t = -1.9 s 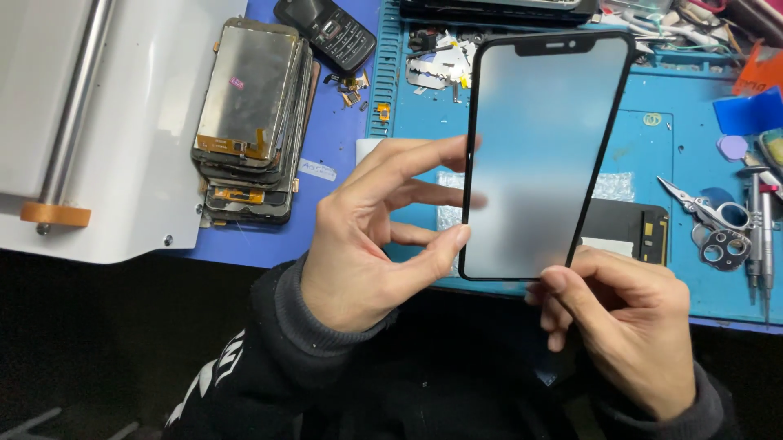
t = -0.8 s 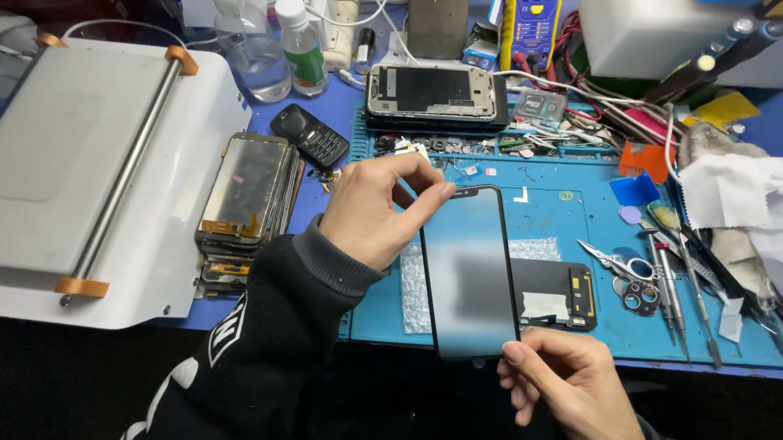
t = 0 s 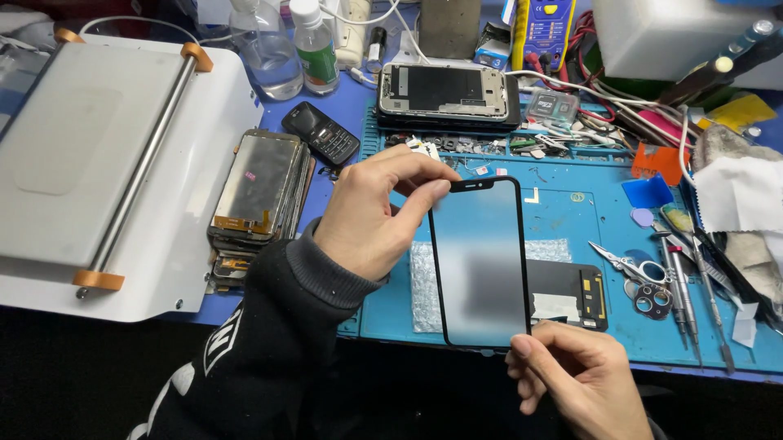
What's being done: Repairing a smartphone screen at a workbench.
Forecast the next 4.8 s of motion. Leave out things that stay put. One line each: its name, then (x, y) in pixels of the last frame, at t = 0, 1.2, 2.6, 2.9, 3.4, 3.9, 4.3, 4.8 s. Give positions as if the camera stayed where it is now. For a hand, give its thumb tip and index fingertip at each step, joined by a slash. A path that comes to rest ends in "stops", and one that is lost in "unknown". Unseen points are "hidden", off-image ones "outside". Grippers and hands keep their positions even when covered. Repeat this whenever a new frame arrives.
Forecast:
black-framed translucent phone glass: (481, 262) (479, 264) (511, 251) (520, 252) (506, 257) (500, 265) (482, 286) (494, 289)
left hand: (445, 186)/(451, 179) (442, 186)/(445, 180) (422, 209)/(432, 186) (442, 258)/(424, 178) (459, 287)/(408, 178) (454, 298)/(406, 203) (445, 331)/(404, 222) (453, 341)/(412, 221)
right hand: (520, 342)/(516, 363) (525, 343)/(525, 364) (587, 315)/(587, 301) (622, 299)/(624, 284) (636, 315)/(615, 296) (595, 329)/(612, 290) (561, 362)/(605, 233) (567, 374)/(572, 256)

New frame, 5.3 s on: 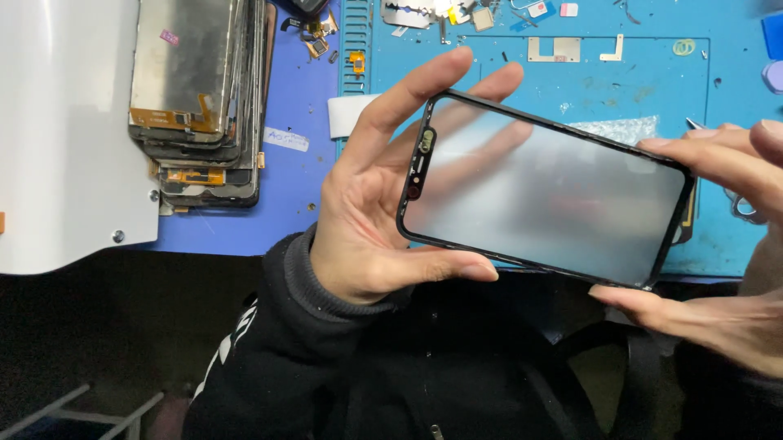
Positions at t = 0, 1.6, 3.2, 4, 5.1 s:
black-framed translucent phone glass: (546, 191) outside hidden hidden hidden
black display panel with white tape: (690, 218) (690, 218) (690, 218) (617, 209) (581, 156)
left hand: (495, 267)/(438, 93) (428, 184)/(431, 146) (440, 198)/(416, 161) (512, 261)/(493, 137) (470, 233)/(454, 103)
right hand: (608, 285)/(670, 143) outside (722, 269)/(734, 163) (695, 288)/(706, 182) unknown

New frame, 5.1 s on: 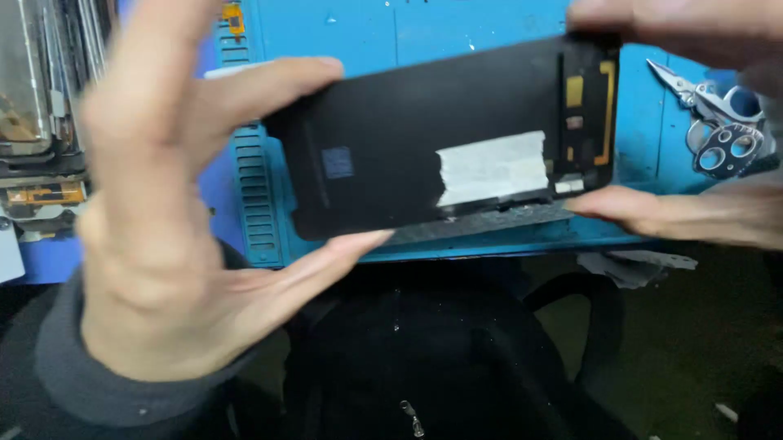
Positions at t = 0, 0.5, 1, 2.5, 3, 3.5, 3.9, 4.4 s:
black display panel with white tape: (450, 141) (475, 154) (517, 159) (586, 222) stops
white cleaning cloth with zigzag edge: hidden hidden hidden hidden hidden outside (580, 319) (536, 200)
left hand: (370, 227)/(275, 61) (413, 233)/(303, 45) (451, 250)/(399, 69) (454, 238)/(449, 28) (443, 240)/(441, 34) (451, 229)/(444, 60) (532, 357)/(528, 238) (466, 198)/(494, 165)

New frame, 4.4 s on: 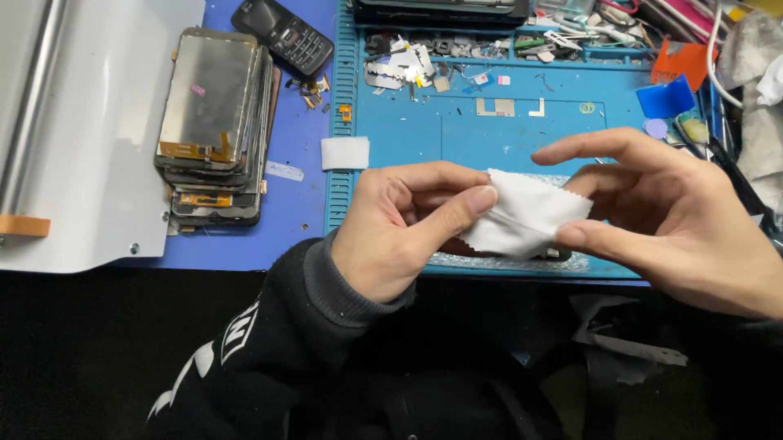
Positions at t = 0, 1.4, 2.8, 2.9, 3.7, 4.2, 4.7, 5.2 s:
black display panel with white tape: (471, 248) (471, 248) (471, 248) (471, 248) (455, 256) stops
white cleaning cloth with zigzag edge: (524, 215) (550, 239) (643, 201) (673, 220) (547, 266) (524, 252) (529, 251) (519, 250)
left hand: (484, 199)/(498, 189) (517, 217)/(548, 209) (478, 245)/(488, 221) (414, 221)/(413, 184) (457, 309)/(422, 228) (454, 311)/(425, 225) stops
right hand: (567, 232)/(552, 162) (550, 245)/(530, 224) (597, 234)/(603, 211) (644, 240)/(628, 225) (571, 309)/(539, 274) (571, 306)/(512, 250) (568, 290)/(533, 263) (571, 261)/(541, 249)

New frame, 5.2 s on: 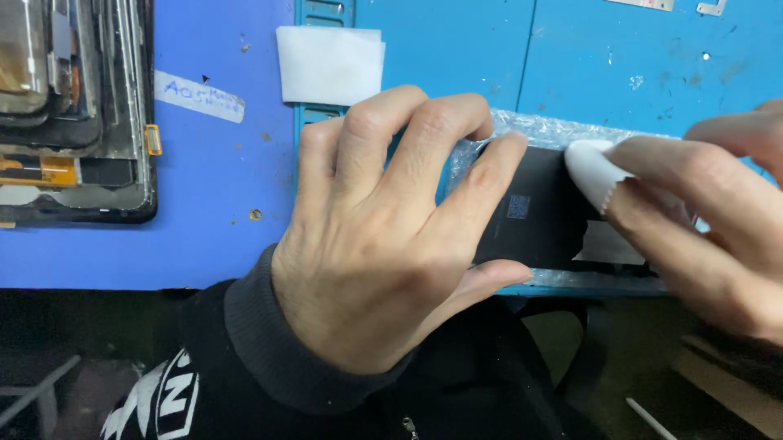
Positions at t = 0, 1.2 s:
white cleaning cloth with zigzag edge: (595, 174) (613, 174)
right hand: (671, 202)/(641, 181) (677, 203)/(639, 166)

